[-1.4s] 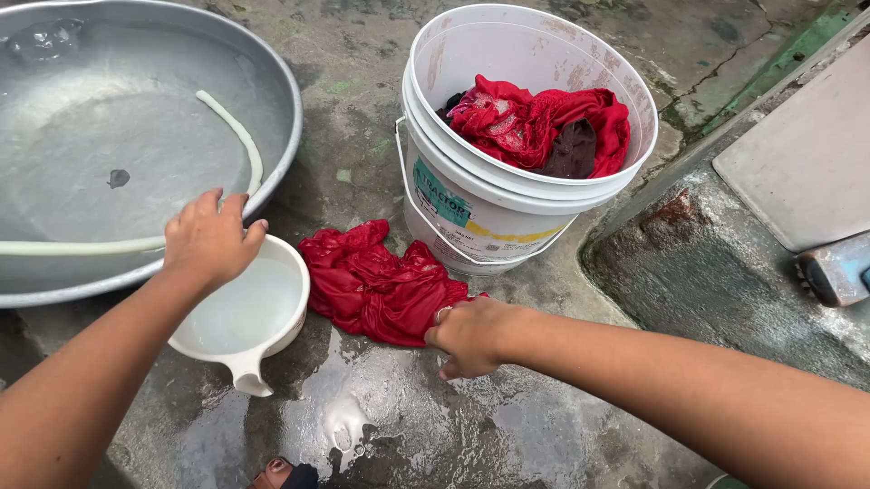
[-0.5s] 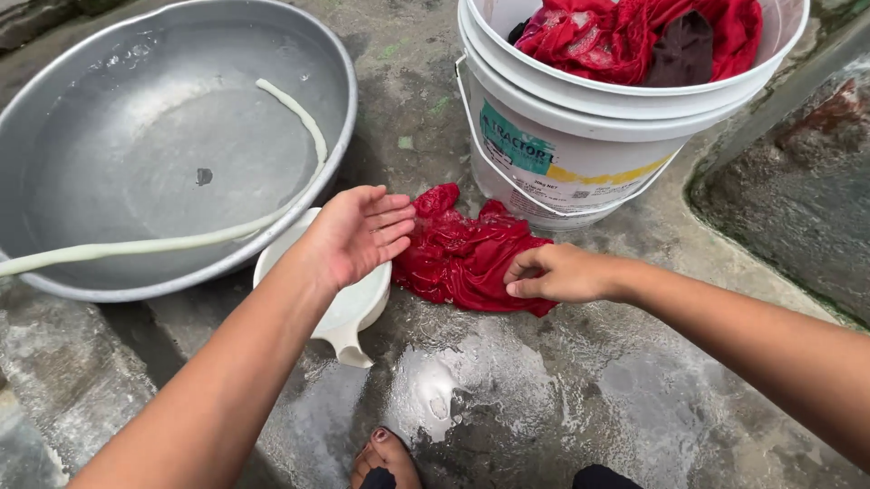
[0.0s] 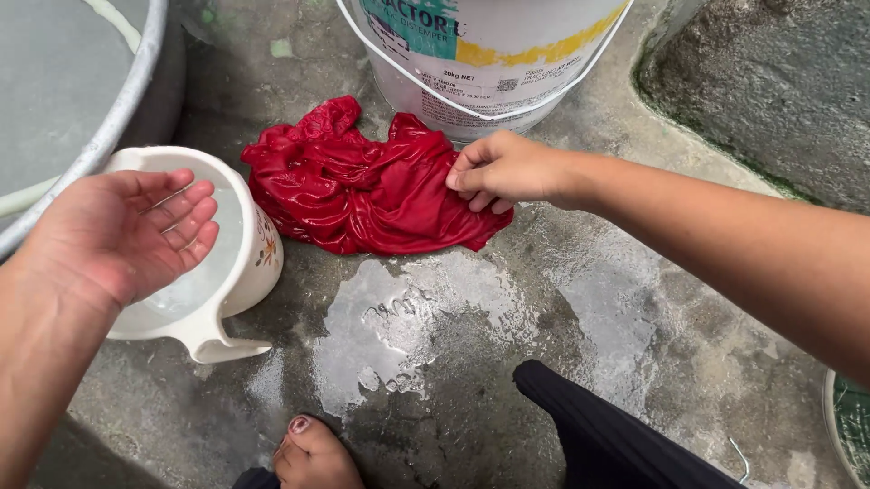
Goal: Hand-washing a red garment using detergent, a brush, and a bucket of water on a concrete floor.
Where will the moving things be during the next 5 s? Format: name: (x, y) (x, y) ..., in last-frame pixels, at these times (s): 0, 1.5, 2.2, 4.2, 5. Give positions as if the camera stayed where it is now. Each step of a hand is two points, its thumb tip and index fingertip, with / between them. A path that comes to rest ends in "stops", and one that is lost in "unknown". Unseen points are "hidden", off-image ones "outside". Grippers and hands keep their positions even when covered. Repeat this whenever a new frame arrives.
left hand: (158, 179)/(186, 178) (211, 206)/(213, 212) (221, 220)/(232, 224) (335, 80)/(375, 108) (311, 46)/(355, 70)
right hand: (452, 180)/(453, 191) (459, 163)/(469, 177) (440, 144)/(446, 150) (415, 139)/(381, 174) (381, 82)/(357, 112)

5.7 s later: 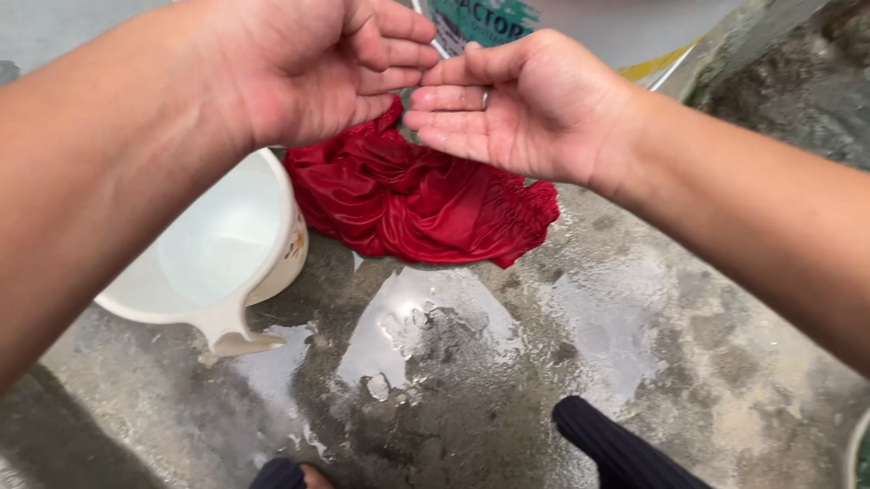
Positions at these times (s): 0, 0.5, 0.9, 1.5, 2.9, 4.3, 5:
wet red garment: (415, 197) (415, 197) (433, 176) (409, 221) (438, 241) (453, 262) (489, 244)
left hand: (423, 38)/(454, 39) (403, 17)/outside (431, 185)/(449, 134) (426, 269)/(426, 184) (231, 156)/(260, 156) (440, 152)/(434, 168) (480, 127)/(481, 127)
right hand: (478, 47)/(445, 73) (467, 35)/(450, 60) (443, 158)/(460, 85) (433, 278)/(451, 214) (520, 153)/(473, 150) (485, 199)/(502, 193) (532, 162)/(512, 169)

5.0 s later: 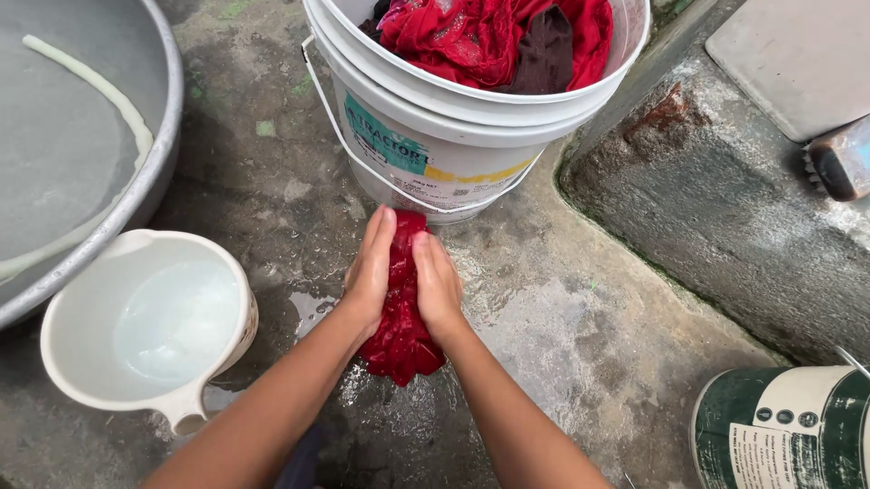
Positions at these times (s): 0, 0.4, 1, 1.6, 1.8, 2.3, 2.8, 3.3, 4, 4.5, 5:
wet red garment: (401, 306) (397, 312) (415, 256) (407, 270) (402, 268) (404, 280) (409, 279) (400, 282) (419, 268) (405, 282) (420, 279)
left hand: (381, 215)/(383, 208) (407, 258)/(395, 264) (377, 221)/(372, 221) (397, 229)/(393, 239) (398, 241)/(380, 219) (403, 235)/(400, 243) (398, 181)/(405, 207) (397, 184)/(388, 206) (404, 189)/(422, 203) (379, 217)/(356, 199) (406, 252)/(398, 240)
right hand: (425, 236)/(412, 239) (419, 254)/(430, 274) (408, 230)/(422, 224) (437, 227)/(427, 251) (417, 237)/(436, 216) (428, 236)/(432, 242) (447, 193)/(421, 207) (432, 212)/(439, 218) (426, 206)/(421, 217) (454, 221)/(466, 220) (465, 232)/(458, 247)

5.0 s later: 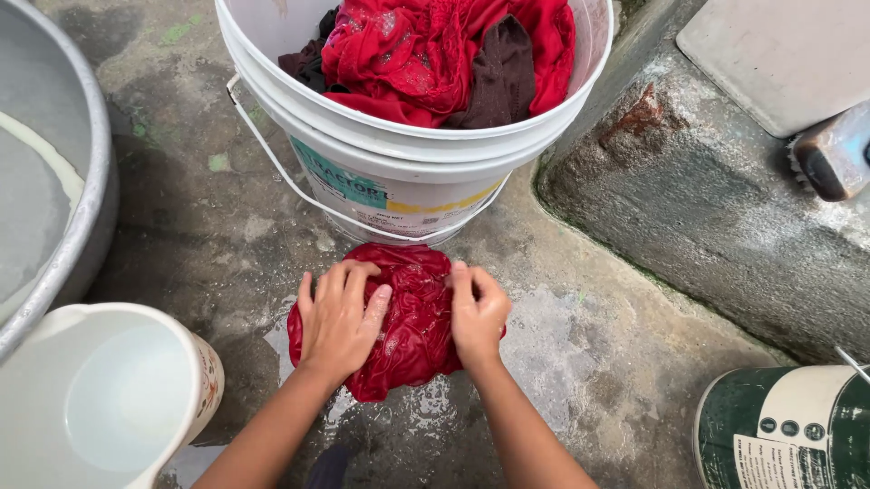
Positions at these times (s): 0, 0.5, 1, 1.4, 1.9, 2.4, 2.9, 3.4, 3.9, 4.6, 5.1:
wet red garment: (401, 319) (398, 329) (410, 288) (406, 339) stops
white paint bucket of clothes: (412, 109) (412, 109) (412, 109) (412, 109) (387, 12) (373, 23) stops
rectangular scrub brush: (832, 153) (832, 153) (832, 153) (832, 153) (832, 153) (832, 153) (832, 153) (832, 153) (832, 153) (839, 158) (640, 348)
left hand: (381, 297)/(373, 284) (374, 303)/(371, 297) (363, 250)/(381, 262) (396, 213)/(322, 158) outside (536, 283)/(432, 194) (620, 380)/(573, 278) (617, 374)/(570, 276) (594, 366)/(541, 279) (426, 410)/(350, 335) (137, 488)/outside
right hand: (444, 271)/(438, 285) (411, 288)/(423, 298) (433, 243)/(418, 266) (475, 188)/(513, 165) (459, 64)/(516, 85) (682, 263)/(759, 204) outside outside outside outside (785, 451)/(688, 382)

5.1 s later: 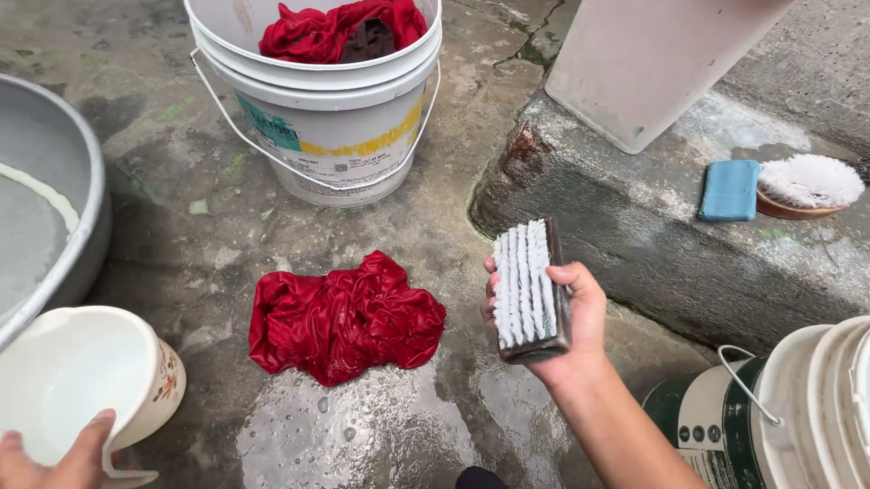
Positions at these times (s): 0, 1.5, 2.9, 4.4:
wet red garment: (347, 319) (347, 319) (347, 319) (323, 348)
white plastic mug with flower print: (84, 383) (213, 318) (82, 382) (65, 347)
rectangular scrub brush: (529, 289) (335, 359) (516, 324) (496, 300)
left hand: (114, 416)/(28, 421) (162, 364)/(111, 322) (111, 388)/(60, 350) (243, 356)/(278, 336)
right hand: (553, 270)/(503, 249) (346, 314)/(308, 330) (496, 348)/(503, 306) (430, 281)/(412, 262)

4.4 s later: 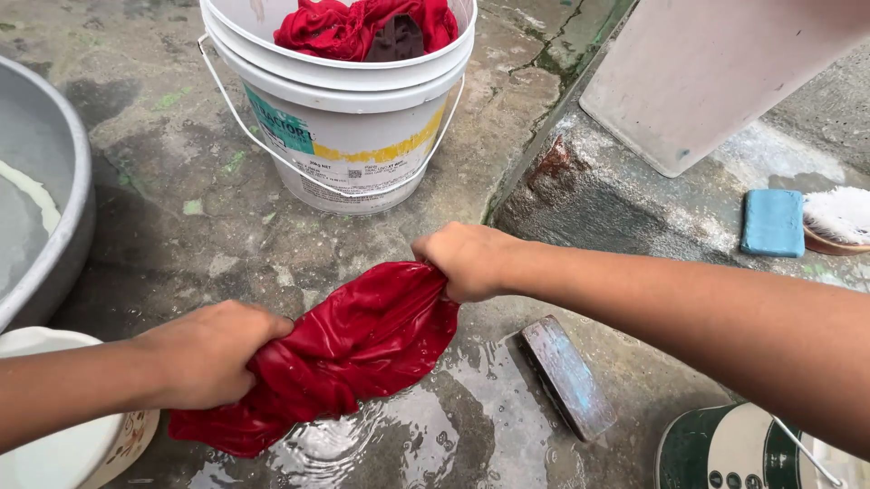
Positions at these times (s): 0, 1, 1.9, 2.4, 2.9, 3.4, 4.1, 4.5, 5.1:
wet red garment: (333, 353) (314, 230) (304, 172) (290, 86) (249, 4) (334, 295) (386, 265) stops
blue soap bar: (772, 221) (772, 221) (772, 221) (772, 221) (772, 221) (772, 221) (772, 221) (772, 221) (755, 157)
left hand: (251, 366)/(289, 342) (403, 194)/(395, 129) (378, 147)/(369, 99) outside outside (252, 373)/(275, 338) (354, 305)/(359, 269) (352, 309)/(356, 277) (352, 320)/(356, 292)
right hand: (454, 286)/(435, 264) (381, 139)/(385, 95) (341, 0)/outside (390, 87)/(310, 157) (367, 25)/(346, 6) (362, 221)/(373, 212) (639, 178)/(703, 171) (734, 179)/(783, 181) (719, 174)/(790, 150)

